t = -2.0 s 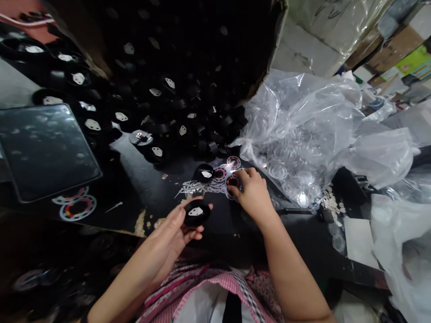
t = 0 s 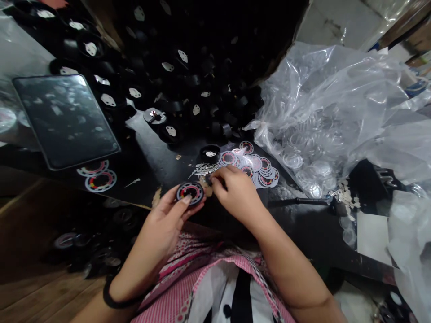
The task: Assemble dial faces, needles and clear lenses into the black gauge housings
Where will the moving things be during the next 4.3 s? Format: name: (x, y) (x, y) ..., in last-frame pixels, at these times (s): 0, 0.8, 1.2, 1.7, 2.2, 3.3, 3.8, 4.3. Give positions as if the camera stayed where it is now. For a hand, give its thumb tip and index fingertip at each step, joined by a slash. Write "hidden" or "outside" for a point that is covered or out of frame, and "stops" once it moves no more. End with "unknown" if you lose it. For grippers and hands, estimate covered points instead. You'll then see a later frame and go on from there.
black gauge housing: (190, 195) (186, 184) (212, 186) (213, 189) (210, 196) (242, 200) stops
printed ring dial face: (190, 194) (186, 184) (212, 186) (213, 191) hidden (242, 200) stops
small white gauge needle: hidden hidden (215, 189) (214, 194) hidden (242, 199) stops
small black-handled hammer: (311, 202) (311, 202) (311, 202) (311, 202) (311, 202) (255, 195) (285, 197) (309, 198)
left hand: (192, 192)/(192, 187) (187, 182)/(192, 177) (215, 187)/(211, 180) (215, 195)/(214, 185) (214, 205)/(213, 192) (237, 194)/(243, 195) (240, 194)/(243, 193) (233, 196)/(243, 196)
right hand: (214, 180)/(210, 184) (211, 186)/(214, 190) (219, 190)/(219, 196) (220, 193)/(223, 200) (218, 202)/(223, 216) (261, 195)/(255, 205) unknown

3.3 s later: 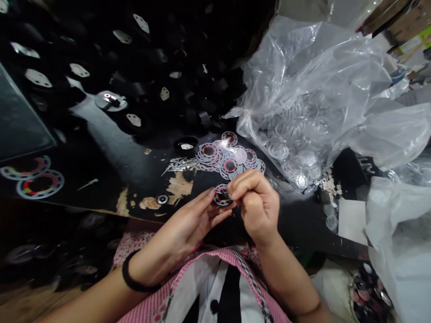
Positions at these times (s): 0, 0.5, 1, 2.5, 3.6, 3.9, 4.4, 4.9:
black gauge housing: (223, 196) (221, 195) (222, 195) (213, 188) (210, 198) (178, 212) hidden hidden
black gauge housing: (186, 145) (186, 145) (186, 145) (186, 145) (186, 145) (186, 145) (186, 145) (189, 182)
printed ring dial face: (223, 196) (221, 195) (222, 195) (213, 188) (187, 208) (179, 214) hidden hidden
small white gauge needle: (222, 195) (220, 195) (222, 195) (213, 188) hidden hidden hidden hidden
small black-handled hammer: (234, 190) (269, 189) (292, 189) (297, 193) stops
clear round lens: hidden hidden hidden (255, 129) (210, 200) (179, 214) hidden hidden
left hand: (217, 189)/(223, 190) (220, 189)/(224, 188) (213, 191)/(224, 191) (209, 183)/(213, 181) (220, 196)/(220, 177) (173, 215)/(180, 196) (192, 149)/(178, 123) (183, 184)/(189, 175)

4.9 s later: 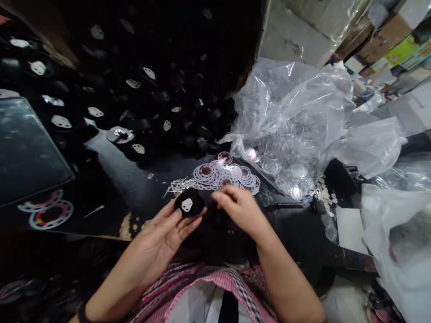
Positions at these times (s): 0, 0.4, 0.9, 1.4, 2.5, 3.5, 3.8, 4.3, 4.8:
black gauge housing: (189, 204) (192, 209) (202, 200) (198, 212) (156, 200) (185, 209) (186, 206) (220, 213) (219, 213)
printed ring dial face: (227, 183) (220, 193) (203, 201) (197, 215) (152, 202) (187, 214) (188, 207) (220, 213) (217, 213)
small white gauge needle: hidden hidden hidden hidden (185, 200) (188, 217) (189, 207) (220, 212) (218, 213)
small black-handled hammer: (291, 205) (291, 205) (291, 205) (291, 205) (291, 205) (291, 205) (296, 203) (233, 209) (235, 214)
left hand: (184, 207)/(189, 197) (178, 198)/(196, 197) (198, 202)/(200, 193) (201, 215)/(202, 199) (155, 200)/(160, 191) (188, 216)/(187, 204) (191, 205)/(194, 200) (213, 207)/(220, 208) (218, 210)/(221, 208)
right hand: (209, 194)/(211, 197) (221, 189)/(220, 185) (209, 193)/(212, 193) (202, 207)/(211, 203) (189, 201)/(192, 209) (191, 214)/(198, 225) (282, 193)/(276, 195) (245, 205)/(236, 214) (221, 227)/(221, 247)

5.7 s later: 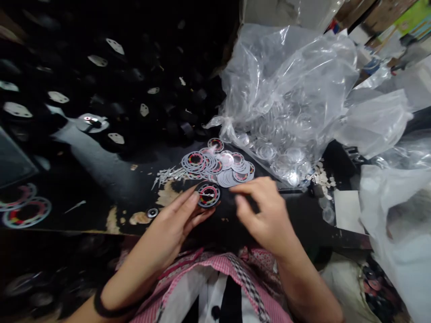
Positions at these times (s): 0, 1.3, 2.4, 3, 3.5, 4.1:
black gauge housing: (208, 195) (195, 193) hidden hidden hidden hidden
printed ring dial face: (208, 195) (195, 192) hidden hidden hidden hidden
small white gauge needle: (208, 195) (195, 192) hidden hidden hidden hidden
left hand: (199, 192)/(205, 188) (187, 185)/(198, 186) unknown
right hand: (243, 196)/(234, 194) (233, 153)/(225, 143) (191, 163)/(196, 145) (206, 173)/(196, 155) (196, 175)/(192, 157) (179, 123)/(169, 114)

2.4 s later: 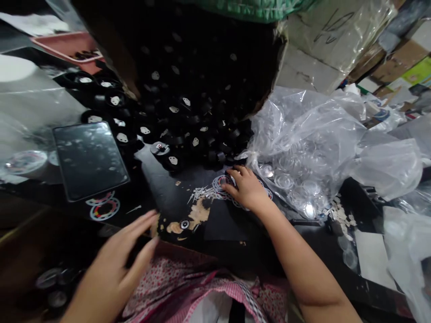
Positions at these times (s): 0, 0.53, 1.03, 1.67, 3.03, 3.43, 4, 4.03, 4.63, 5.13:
right hand: (220, 184)/(225, 169) (230, 193)/(224, 178) (223, 195)/(221, 179) (221, 154)/(214, 147) (197, 65)/(201, 62) (184, 81)/(194, 79) unknown

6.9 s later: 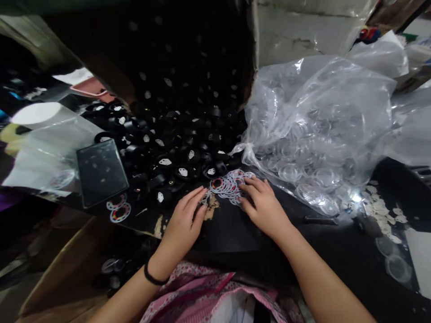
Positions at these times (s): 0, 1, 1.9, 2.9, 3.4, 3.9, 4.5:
black gauge housing: (162, 197) (153, 200) (189, 224) (206, 226) (192, 237) (166, 207) (172, 212)
printed ring dial face: hidden (230, 190) (216, 214) (202, 228) (189, 240) (163, 206) (169, 212)
left hand: (203, 205)/(206, 190) (160, 207)/(145, 187) (179, 213)/(192, 211) (193, 225)/(206, 215) (193, 237)/(199, 225) (170, 205)/(170, 198) (177, 211)/(178, 204)
right hand: (241, 197)/(238, 186) (230, 195)/(230, 181) (219, 207)/(218, 204) (206, 219)/(207, 221) (196, 230)/(196, 226) (205, 198)/(211, 199) (209, 201)/(212, 201)

